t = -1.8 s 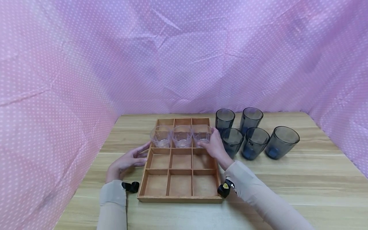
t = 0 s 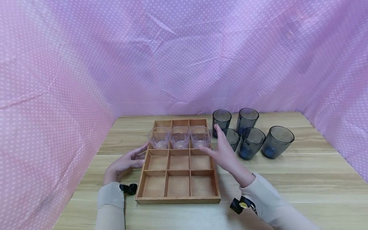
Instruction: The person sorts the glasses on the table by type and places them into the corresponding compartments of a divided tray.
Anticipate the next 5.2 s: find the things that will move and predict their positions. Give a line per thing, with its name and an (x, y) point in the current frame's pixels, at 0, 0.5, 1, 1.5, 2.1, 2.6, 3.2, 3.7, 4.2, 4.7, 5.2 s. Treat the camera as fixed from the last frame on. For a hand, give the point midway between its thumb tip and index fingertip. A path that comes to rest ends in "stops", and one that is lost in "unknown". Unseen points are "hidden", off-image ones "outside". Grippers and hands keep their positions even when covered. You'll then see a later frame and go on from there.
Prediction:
dark gray glass: (231, 140) (231, 140) (231, 140) (231, 140) (231, 140) (226, 146) (226, 147) (225, 148) (226, 147) (216, 146) (197, 148)
right hand: (207, 135) (218, 143) (232, 142) (236, 142) (234, 142) (233, 143) (228, 142) (228, 144) (229, 143) (219, 140) (200, 142)

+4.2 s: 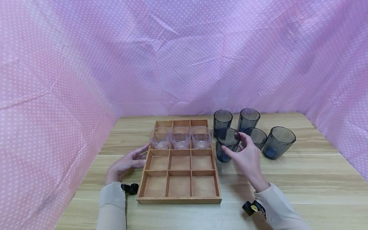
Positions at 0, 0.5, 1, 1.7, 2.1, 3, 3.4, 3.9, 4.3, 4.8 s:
dark gray glass: (227, 144) (217, 143) (199, 144) (173, 145) (161, 146) (157, 152) stops
right hand: (230, 141) (220, 138) (201, 140) (172, 141) (160, 142) (156, 148) (155, 150) (153, 152) (156, 151) (165, 148)

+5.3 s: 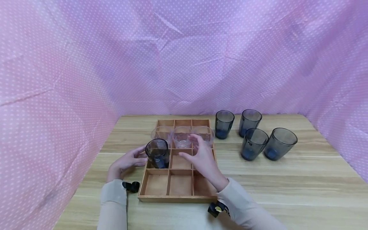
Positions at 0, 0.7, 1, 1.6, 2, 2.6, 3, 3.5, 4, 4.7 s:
dark gray glass: (254, 144) (254, 144) (254, 144) (254, 144) (254, 144) (254, 144) (254, 144) (254, 144) (250, 144) (229, 144)
right hand: (183, 145) (205, 141) (211, 141) (228, 142) (242, 144) (261, 147) (261, 144) (256, 140) (253, 140) (231, 139)

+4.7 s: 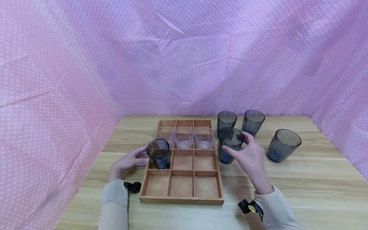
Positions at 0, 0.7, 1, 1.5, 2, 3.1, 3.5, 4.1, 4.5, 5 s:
dark gray glass: (230, 145) (209, 144) (199, 145) (190, 146) (186, 150) (183, 153) stops
right hand: (232, 140) (210, 139) (200, 140) (190, 143) (186, 146) (183, 151) (190, 148) (206, 147) (216, 146) (229, 149)

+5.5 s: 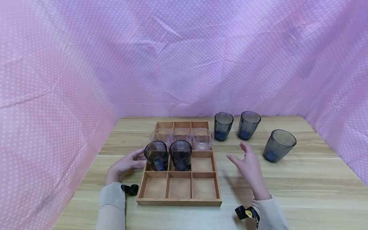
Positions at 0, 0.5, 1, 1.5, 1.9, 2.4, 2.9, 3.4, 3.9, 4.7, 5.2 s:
dark gray glass: (279, 146) (279, 146) (279, 146) (279, 146) (279, 146) (279, 146) (278, 145) (252, 146) (221, 147) (207, 154) (205, 155)
right hand: (235, 150) (251, 153) (267, 158) (285, 158) (290, 148) (286, 141) (282, 140) (255, 140) (223, 141) (207, 150) (206, 152)

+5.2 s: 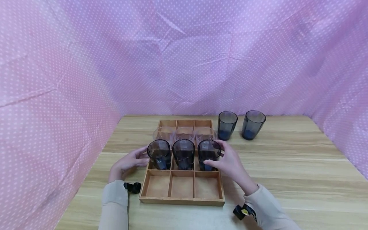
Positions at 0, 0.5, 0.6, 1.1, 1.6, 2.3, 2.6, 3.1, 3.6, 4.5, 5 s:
dark gray glass: (227, 125) (227, 125) (227, 125) (227, 125) (227, 125) (227, 125) (227, 126) (229, 128) (232, 136) (236, 157) (221, 167)
right hand: (209, 152) (209, 152) (210, 151) (227, 140) (235, 128) (230, 120) (230, 120) (232, 123) (236, 131) (241, 152) (225, 161)

